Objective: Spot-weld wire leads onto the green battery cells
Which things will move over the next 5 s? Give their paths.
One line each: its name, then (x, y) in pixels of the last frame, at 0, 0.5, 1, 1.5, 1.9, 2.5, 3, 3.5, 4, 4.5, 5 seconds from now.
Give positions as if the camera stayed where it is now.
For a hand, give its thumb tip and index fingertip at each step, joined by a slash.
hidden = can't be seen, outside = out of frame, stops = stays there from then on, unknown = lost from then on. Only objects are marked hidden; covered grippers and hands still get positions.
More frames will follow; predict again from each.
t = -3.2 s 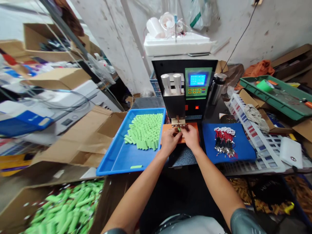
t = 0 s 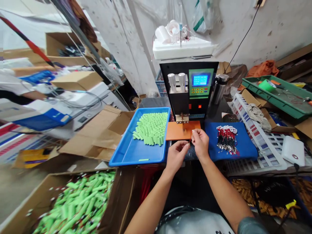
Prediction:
green battery cell: hidden hidden hidden (158, 140) (155, 142) (180, 127) (184, 126) stops
red and black wire lead: (191, 138) (186, 140) (181, 150) (189, 144) (191, 143) (196, 135) (188, 125) stops
left hand: (191, 144)/(190, 144) (186, 144)/(183, 147) (176, 149)/(176, 151) (159, 144)/(159, 139) (159, 145)/(157, 144) (183, 130)/(183, 127) (186, 129)/(186, 127) stops
right hand: (193, 130)/(193, 133) (189, 137)/(189, 136) (183, 148)/(184, 149) (185, 145)/(187, 147) (188, 143)/(189, 146) (192, 134)/(194, 136) (187, 123)/(188, 126) (185, 124)/(185, 125) (185, 124)/(184, 124) (185, 124)/(184, 125) (186, 125)/(187, 126)

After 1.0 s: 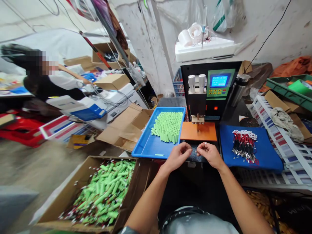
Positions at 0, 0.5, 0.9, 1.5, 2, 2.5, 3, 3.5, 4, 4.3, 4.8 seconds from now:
green battery cell: hidden (173, 139) (170, 140) (195, 127) (198, 127) (198, 127) (198, 127) (198, 127) (199, 128) (199, 129) (200, 130)
red and black wire lead: (195, 150) (203, 146) (205, 145) (210, 137) (203, 126) (202, 126) (201, 126) (202, 126) (203, 126) (205, 131) (205, 128)
left hand: (190, 149)/(190, 151) (174, 142)/(174, 138) (174, 143)/(172, 142) (197, 131)/(197, 128) (200, 130)/(200, 128) (200, 130)/(200, 128) (199, 130)/(200, 128) (199, 130)/(200, 129) (201, 130)/(200, 128) (202, 132)/(199, 134) (202, 132)/(202, 133)
right hand: (197, 149)/(198, 150) (199, 146)/(201, 148) (202, 145)/(203, 147) (207, 136)/(208, 138) (202, 124)/(203, 127) (199, 125)/(199, 126) (199, 125)/(199, 125) (199, 125)/(199, 126) (201, 127)/(202, 127) (205, 134)/(207, 131) (198, 140)/(199, 140)

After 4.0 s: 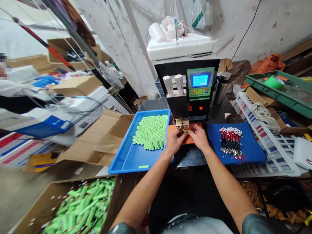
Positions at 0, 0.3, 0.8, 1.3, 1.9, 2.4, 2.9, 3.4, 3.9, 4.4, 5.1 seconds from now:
green battery cell: (185, 131) (184, 132) (185, 134) (187, 145) (184, 135) (184, 131) stops
red and black wire lead: (189, 129) (191, 134) (191, 131) (190, 148) (189, 136) (187, 131) hidden hidden hidden hidden hidden
left hand: (187, 133)/(187, 131) (188, 135)/(186, 138) (188, 137)/(187, 137) (187, 141)/(188, 139) (188, 137)/(188, 137) (186, 134)/(186, 134) stops
right hand: (187, 129)/(188, 130) (191, 137)/(193, 134) (184, 145)/(186, 145) (191, 149)/(191, 151) (190, 134)/(192, 134) (186, 129)/(188, 132) stops

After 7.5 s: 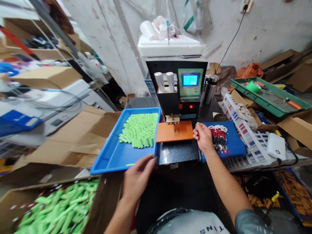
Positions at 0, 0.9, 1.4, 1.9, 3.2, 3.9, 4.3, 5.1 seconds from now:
green battery cell: hidden hidden (150, 141) (147, 145) (174, 127) (174, 127) (174, 127) (175, 130)
red and black wire lead: (197, 129) (176, 148) (183, 145) (182, 146) (178, 126) (178, 125) (178, 125) (182, 128)
right hand: (197, 124)/(197, 127) (175, 148)/(176, 148) (179, 145)/(180, 147) (180, 144)/(182, 146) (177, 123)/(177, 126) (176, 125)/(176, 126) (176, 125)/(176, 126) (181, 130)/(183, 128)

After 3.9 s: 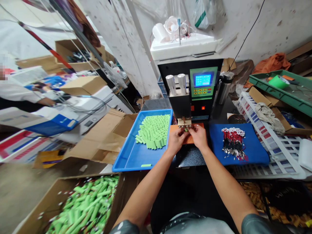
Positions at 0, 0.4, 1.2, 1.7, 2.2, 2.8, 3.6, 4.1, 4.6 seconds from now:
green battery cell: (186, 129) (187, 129) (188, 133) (191, 135) (186, 137) (187, 133) (186, 131) stops
red and black wire lead: (190, 128) (190, 128) (194, 132) (196, 132) (193, 145) (191, 133) (189, 130) hidden hidden
left hand: (189, 132)/(190, 128) (189, 132)/(190, 129) (191, 135)/(190, 135) (195, 138)/(194, 139) (189, 139)/(187, 136) (189, 136)/(190, 133) (188, 133)/(189, 130) stops
right hand: (188, 128)/(188, 129) (188, 127)/(188, 129) (193, 134)/(195, 131) (190, 147)/(191, 148) (197, 145)/(198, 146) (192, 130)/(194, 131) unknown

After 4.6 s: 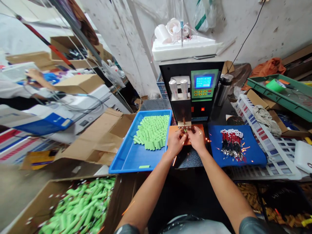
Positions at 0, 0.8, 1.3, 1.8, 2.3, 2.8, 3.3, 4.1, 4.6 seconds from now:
green battery cell: (186, 131) (183, 137) (163, 153) (137, 173) (127, 177) (81, 190) hidden hidden hidden
red and black wire lead: hidden (188, 137) (170, 154) (146, 176) (138, 180) hidden hidden hidden hidden
red and black wire lead: hidden hidden hidden hidden hidden hidden (238, 144) (199, 144) (192, 152)
left hand: (187, 134)/(188, 133) (187, 141)/(184, 143) unknown
right hand: (188, 128)/(188, 131) (246, 143)/(244, 144) (248, 151)/(246, 153) (245, 151)/(242, 152) (243, 149)/(242, 146) (252, 148)/(253, 148) (238, 138)/(241, 138) (202, 140)/(203, 138) (191, 152)/(192, 154)

